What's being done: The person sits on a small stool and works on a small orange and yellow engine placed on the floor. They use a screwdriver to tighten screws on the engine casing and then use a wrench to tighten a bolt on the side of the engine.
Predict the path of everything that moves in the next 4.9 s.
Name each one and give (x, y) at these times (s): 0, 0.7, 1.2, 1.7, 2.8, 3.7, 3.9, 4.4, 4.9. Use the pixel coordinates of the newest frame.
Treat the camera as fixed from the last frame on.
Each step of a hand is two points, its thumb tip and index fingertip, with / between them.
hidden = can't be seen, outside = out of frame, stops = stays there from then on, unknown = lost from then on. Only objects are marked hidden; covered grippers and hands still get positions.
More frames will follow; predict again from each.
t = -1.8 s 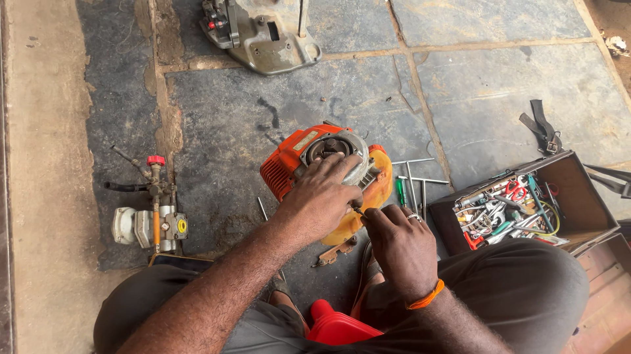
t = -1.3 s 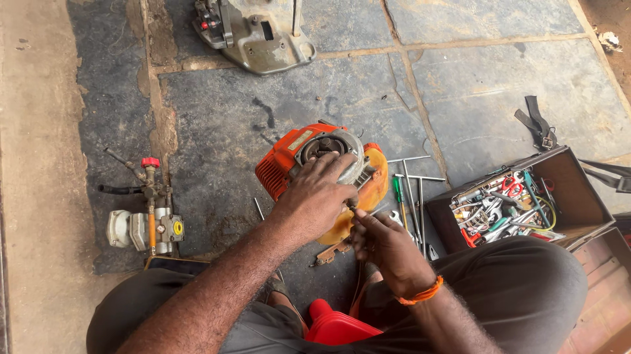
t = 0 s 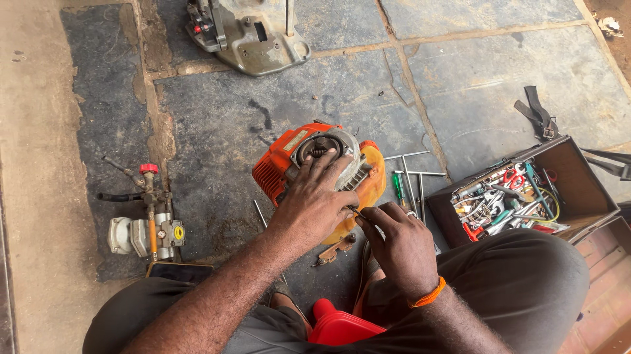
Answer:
rusty metal bracket: (335, 250) (335, 250) (335, 250) (346, 252) (367, 181) (361, 181) (362, 181) stops
black Allen key: (360, 214) (410, 248) (472, 219) (483, 213) (458, 211) (383, 209) (381, 208) (380, 204) (379, 197)
small metal bolt: (352, 208) (405, 221) (473, 185) (488, 183) (456, 182) (377, 181) (380, 177) (378, 176) hidden
left hand: (350, 217)/(351, 203) (398, 232)/(407, 197) (329, 244)/(320, 225) (339, 255)/(337, 252) (356, 201)/(344, 194) stops
right hand: (359, 224)/(363, 216) (420, 224)/(411, 225) (492, 189)/(481, 188) (508, 191)/(497, 189) (472, 191)/(462, 190) (387, 184)/(382, 187) (388, 184)/(383, 185) (381, 179)/(381, 183) (379, 175)/(379, 183)

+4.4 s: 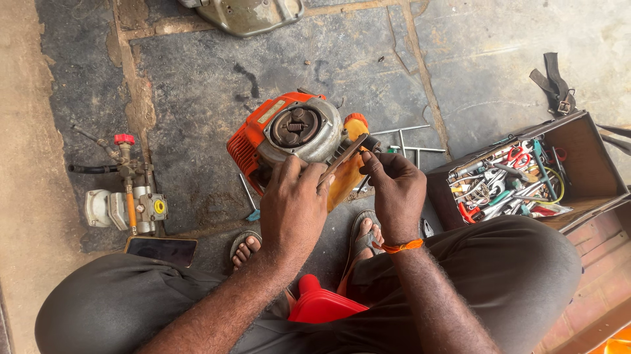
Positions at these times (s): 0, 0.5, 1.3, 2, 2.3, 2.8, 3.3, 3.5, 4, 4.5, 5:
black Allen key: (364, 183) (364, 175) (357, 177) (351, 179) (353, 177) (369, 161) (382, 142) (376, 159) (373, 160) (374, 153) (359, 171)
left hand: (332, 182)/(320, 172) (332, 178)/(320, 168) (335, 174)/(320, 172) (336, 172)/(327, 162) (337, 170)/(328, 158) stops
right hand: (365, 156)/(367, 160) (364, 151)/(366, 160) (365, 155)/(370, 149) (365, 149)/(352, 161) (367, 166)/(372, 160) (355, 186)/(364, 169) (378, 146)/(388, 146) (385, 145)/(404, 138) (374, 165)/(388, 151) (373, 160)/(379, 162) (379, 154)/(378, 158)

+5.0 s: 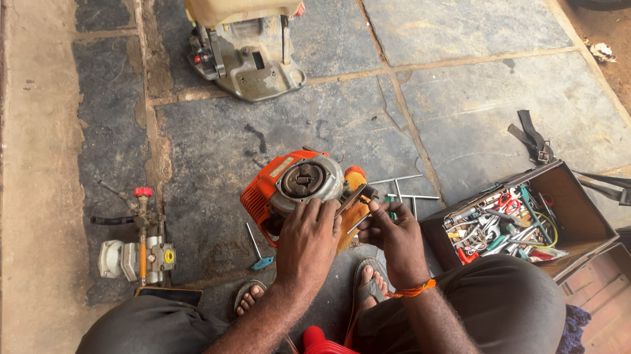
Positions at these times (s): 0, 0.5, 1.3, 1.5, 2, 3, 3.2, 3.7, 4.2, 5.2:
rusty metal bracket: (353, 199) (352, 197) (352, 199) (352, 198) (356, 194) (364, 191) stops
black Allen key: (360, 221) (369, 205) (371, 200) (372, 204) (374, 193) (378, 207) (385, 202) (385, 212) stops
left hand: (340, 220)/(332, 207) (339, 219)/(331, 209) (339, 224)/(332, 210) (339, 220)/(331, 208) (351, 221)/(341, 197) (357, 212)/(360, 200) (358, 208)/(358, 199) (363, 210)/(359, 196) stops
right hand: (377, 206)/(376, 209) (373, 215)/(371, 203) (367, 207)/(379, 207) (366, 208)/(377, 207) (370, 209)/(376, 209) (380, 212)/(385, 210) (394, 218)/(396, 209) (399, 224)/(402, 217) (395, 227)/(398, 218) (393, 230)/(392, 219)

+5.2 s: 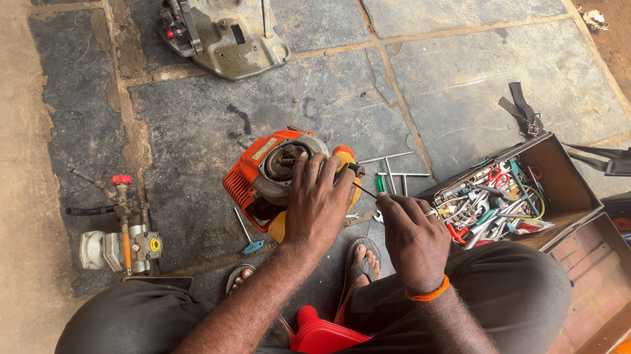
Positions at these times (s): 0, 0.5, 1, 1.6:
rusty metal bracket: (349, 169) (331, 194) stops
left hand: (354, 188)/(346, 176) (373, 194)/(388, 202) (373, 192)/(382, 195) (373, 191)/(385, 195)
right hand: (381, 208)/(380, 197) (386, 195)/(381, 194) (383, 205)/(394, 200) (385, 204)/(400, 213)

